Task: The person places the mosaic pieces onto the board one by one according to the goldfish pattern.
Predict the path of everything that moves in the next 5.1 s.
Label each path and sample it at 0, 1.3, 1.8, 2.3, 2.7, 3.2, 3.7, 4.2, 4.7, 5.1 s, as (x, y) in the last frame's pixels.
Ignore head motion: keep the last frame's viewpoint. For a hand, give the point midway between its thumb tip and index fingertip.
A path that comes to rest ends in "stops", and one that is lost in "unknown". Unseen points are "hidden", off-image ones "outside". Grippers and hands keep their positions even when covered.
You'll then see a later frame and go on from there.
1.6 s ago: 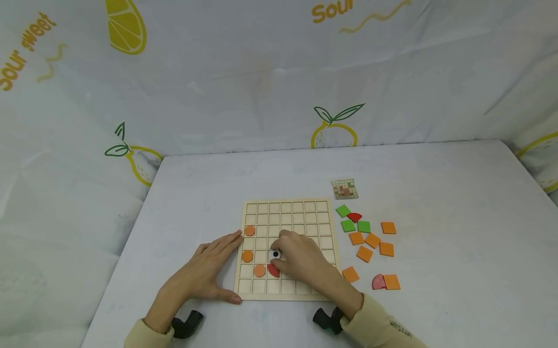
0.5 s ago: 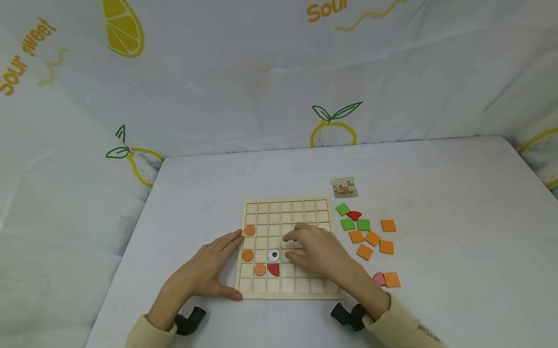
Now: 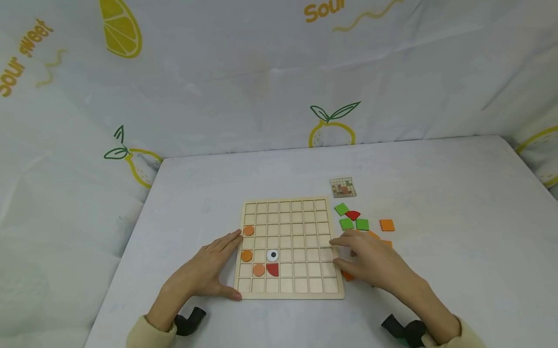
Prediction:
orange square tile: (347, 276) (350, 271) (342, 261) (309, 249) (281, 243) (273, 241) stops
right hand: (339, 257) (355, 276) (347, 265) (314, 252) (286, 247) (277, 244) (276, 244) (281, 240) (314, 224) (344, 219)

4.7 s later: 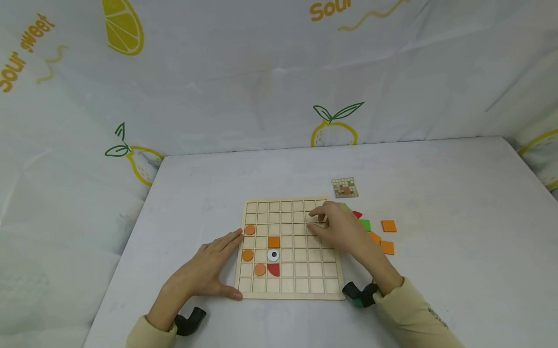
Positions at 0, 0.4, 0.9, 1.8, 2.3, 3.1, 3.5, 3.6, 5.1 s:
red quarter-circle tile: (357, 214) (356, 214) (355, 214) (355, 213) (352, 211) (300, 220) (276, 233) (274, 235) (274, 229)
right hand: (316, 224) (346, 219) (362, 220) (365, 219) (361, 214) (309, 223) (284, 235) (282, 237) (282, 231)

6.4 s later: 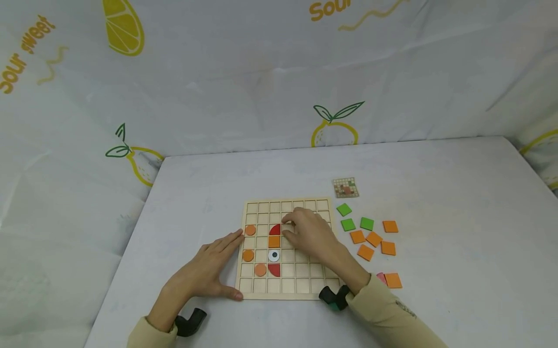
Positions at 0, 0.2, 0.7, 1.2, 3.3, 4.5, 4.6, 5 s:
orange square tile: (365, 252) (365, 252) (365, 252) (365, 252) (319, 238) (288, 239) stops
right hand: (290, 230) (296, 230) (326, 235) (362, 245) (322, 241) (291, 241) stops

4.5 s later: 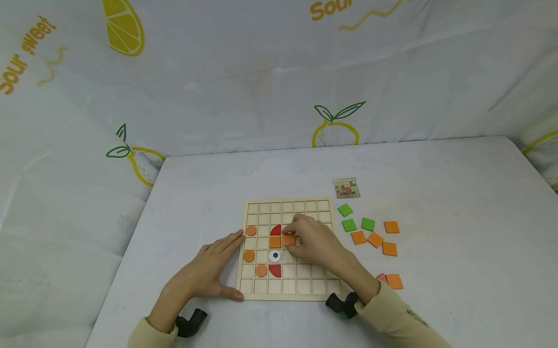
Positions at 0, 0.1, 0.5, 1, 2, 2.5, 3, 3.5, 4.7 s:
orange square tile: (358, 237) (358, 237) (358, 237) (358, 237) (358, 237) (358, 237) (358, 237) (359, 238) (343, 238)
right hand: (292, 242) (293, 243) (293, 244) (292, 244) (298, 243) (323, 241) (353, 241) (360, 243) (346, 242)

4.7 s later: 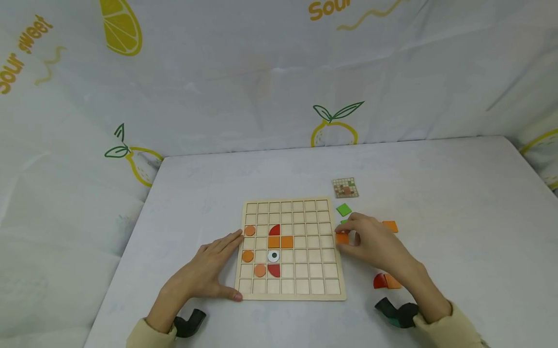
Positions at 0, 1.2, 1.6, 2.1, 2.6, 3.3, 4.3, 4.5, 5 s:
orange square tile: (342, 238) (295, 251) (288, 254) stops
right hand: (345, 242) (296, 255) (289, 257) (288, 259) (288, 259) (289, 259) (326, 262) (344, 265) (386, 280)

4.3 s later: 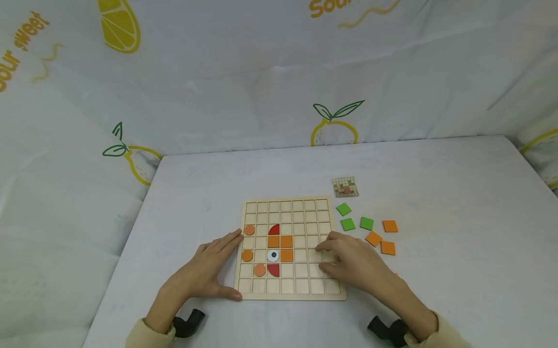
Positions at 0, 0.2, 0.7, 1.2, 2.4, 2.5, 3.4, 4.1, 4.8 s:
orange square tile: (393, 280) (393, 280) (393, 280) (393, 279) (350, 264) (343, 262) (288, 267) stops
right hand: (326, 262) (344, 265) (386, 280) (394, 285) (351, 269) (344, 268) (289, 270) (288, 273) (297, 268)

